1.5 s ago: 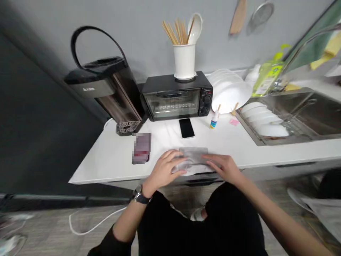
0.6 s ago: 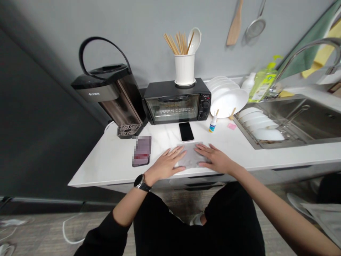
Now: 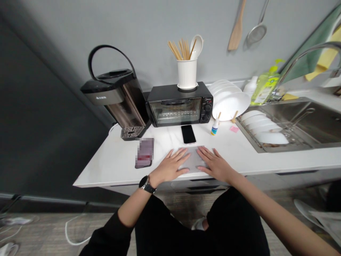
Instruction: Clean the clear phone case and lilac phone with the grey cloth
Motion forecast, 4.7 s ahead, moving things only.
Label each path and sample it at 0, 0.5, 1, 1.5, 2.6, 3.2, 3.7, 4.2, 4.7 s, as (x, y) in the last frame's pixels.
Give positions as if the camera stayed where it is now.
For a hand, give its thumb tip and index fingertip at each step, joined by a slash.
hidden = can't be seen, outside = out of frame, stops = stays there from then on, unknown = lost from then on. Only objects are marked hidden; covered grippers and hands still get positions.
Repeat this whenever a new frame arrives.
small white spray bottle with blue label: (215, 127) (215, 127) (215, 127) (199, 180) (206, 156) hidden hidden (208, 166) (222, 124)
left hand: (190, 171)/(192, 154) (194, 160)/(194, 144) (195, 172)/(197, 152) (197, 170)/(192, 171) (175, 148)/(175, 160) (175, 149)/(174, 160) (184, 155)/(178, 162) (205, 167)/(201, 160) (193, 161)/(191, 148)
right hand: (198, 167)/(195, 149) (198, 162)/(197, 146) (216, 132)/(221, 125) (190, 184)/(186, 181) (201, 157)/(193, 149) (202, 153)/(194, 148) (201, 159)/(192, 152) (206, 168)/(200, 161) (218, 126)/(228, 115)

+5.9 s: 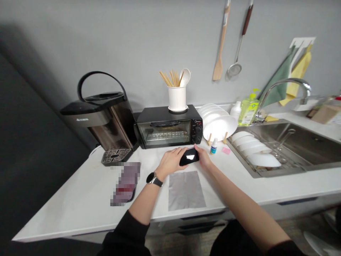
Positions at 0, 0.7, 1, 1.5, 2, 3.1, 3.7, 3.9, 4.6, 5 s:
grey cloth: (186, 189) (186, 189) (186, 189) (186, 189) (186, 189) (186, 189) (188, 194) (215, 178) (181, 193) (186, 188)
lilac phone with black screen: (189, 156) (188, 151) (189, 150) (190, 151) (184, 148) (184, 157) (181, 161) stops
clear phone case: hidden hidden hidden hidden (191, 150) (189, 159) (171, 182) (177, 182) (191, 187) (189, 188)
left hand: (187, 165)/(189, 149) (188, 159)/(183, 143) (188, 159)/(183, 143) (189, 160)/(184, 144) (190, 155)/(185, 143) (183, 160)/(184, 151) (167, 195)/(159, 174) (176, 197)/(170, 173) (183, 201)/(176, 170) (185, 204)/(179, 170)
right hand: (194, 144)/(191, 152) (196, 144)/(190, 148) (196, 144)/(191, 148) (198, 143)/(192, 148) (193, 144)/(192, 148) (198, 147)/(198, 151) (197, 182)/(202, 182) (218, 167)/(219, 173) (175, 223)/(170, 201) (182, 213)/(180, 193)

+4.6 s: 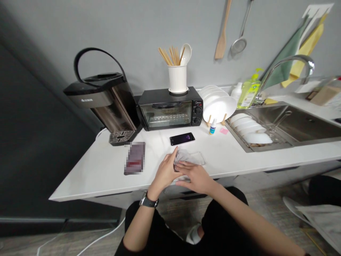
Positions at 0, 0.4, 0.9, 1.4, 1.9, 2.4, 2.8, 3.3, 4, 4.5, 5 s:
grey cloth: (183, 164) (187, 160) (188, 160) (188, 162) (187, 160) (180, 164) (199, 156) (196, 156) (182, 164) (182, 166) (185, 163)
left hand: (184, 171)/(177, 146) (186, 172)/(180, 146) (187, 172)/(180, 146) (185, 172)/(181, 145) (189, 173)/(181, 145) (188, 173)/(181, 145) stops
right hand: (178, 184)/(174, 169) (184, 178)/(181, 164) (185, 177)/(183, 164) (185, 179)/(182, 164) (186, 178)/(182, 164) (180, 180)/(178, 166) (194, 171)/(192, 160) (193, 170)/(191, 160) (182, 185)/(180, 171) stops

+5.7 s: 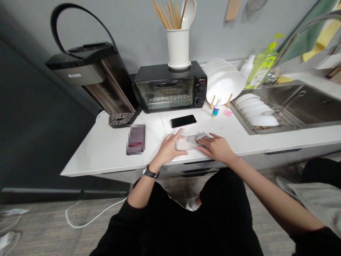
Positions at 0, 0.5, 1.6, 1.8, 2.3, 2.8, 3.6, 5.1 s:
grey cloth: (199, 140) (196, 139) (188, 141) (188, 146) (189, 145) (184, 149) (189, 144) (182, 145)
right hand: (193, 151)/(193, 143) (191, 151)/(193, 143) (181, 157)/(182, 143) (185, 158)/(183, 151) (183, 157)/(181, 149) (181, 159)/(180, 150) (182, 157)/(182, 145) (179, 155)/(177, 152)

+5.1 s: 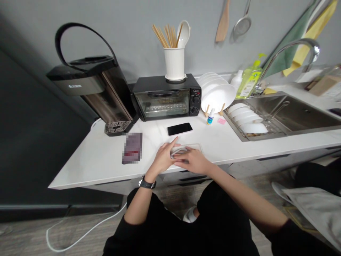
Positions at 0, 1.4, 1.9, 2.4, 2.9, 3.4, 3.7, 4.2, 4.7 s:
grey cloth: (180, 154) (190, 147) (183, 149) (181, 150) (181, 150) (184, 152) (186, 149) (182, 149) (179, 150)
right hand: (177, 164)/(175, 160) (192, 160)/(187, 151) (184, 161)/(179, 151) (179, 163)/(174, 152) (177, 165)/(173, 155) (184, 165)/(179, 159) (188, 159)/(183, 150) (181, 160)/(176, 152) (177, 164)/(173, 155)

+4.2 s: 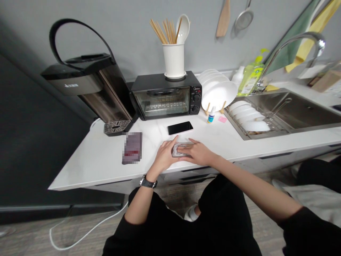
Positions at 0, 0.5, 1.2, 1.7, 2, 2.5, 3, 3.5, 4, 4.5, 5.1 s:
grey cloth: (182, 149) (179, 150) (198, 143) (192, 143) (177, 155) (179, 152) (177, 152) (181, 146) (196, 141) (183, 146) (194, 147)
left hand: (184, 158)/(178, 135) (183, 158)/(179, 136) (178, 151)/(173, 133) (183, 157)/(180, 142) (180, 156)/(176, 137) (181, 156)/(176, 136) (177, 154)/(176, 136) (177, 153)/(176, 135) (181, 155)/(175, 134) (177, 155)/(174, 134) (181, 156)/(176, 135)
right hand: (181, 159)/(176, 152) (177, 164)/(173, 155) (198, 136)/(197, 136) (190, 156)/(189, 143) (175, 171)/(174, 155) (175, 169)/(175, 152) (169, 167)/(172, 150) (172, 163)/(177, 146) (185, 155)/(188, 141) (176, 166)/(174, 152) (187, 160)/(184, 151)

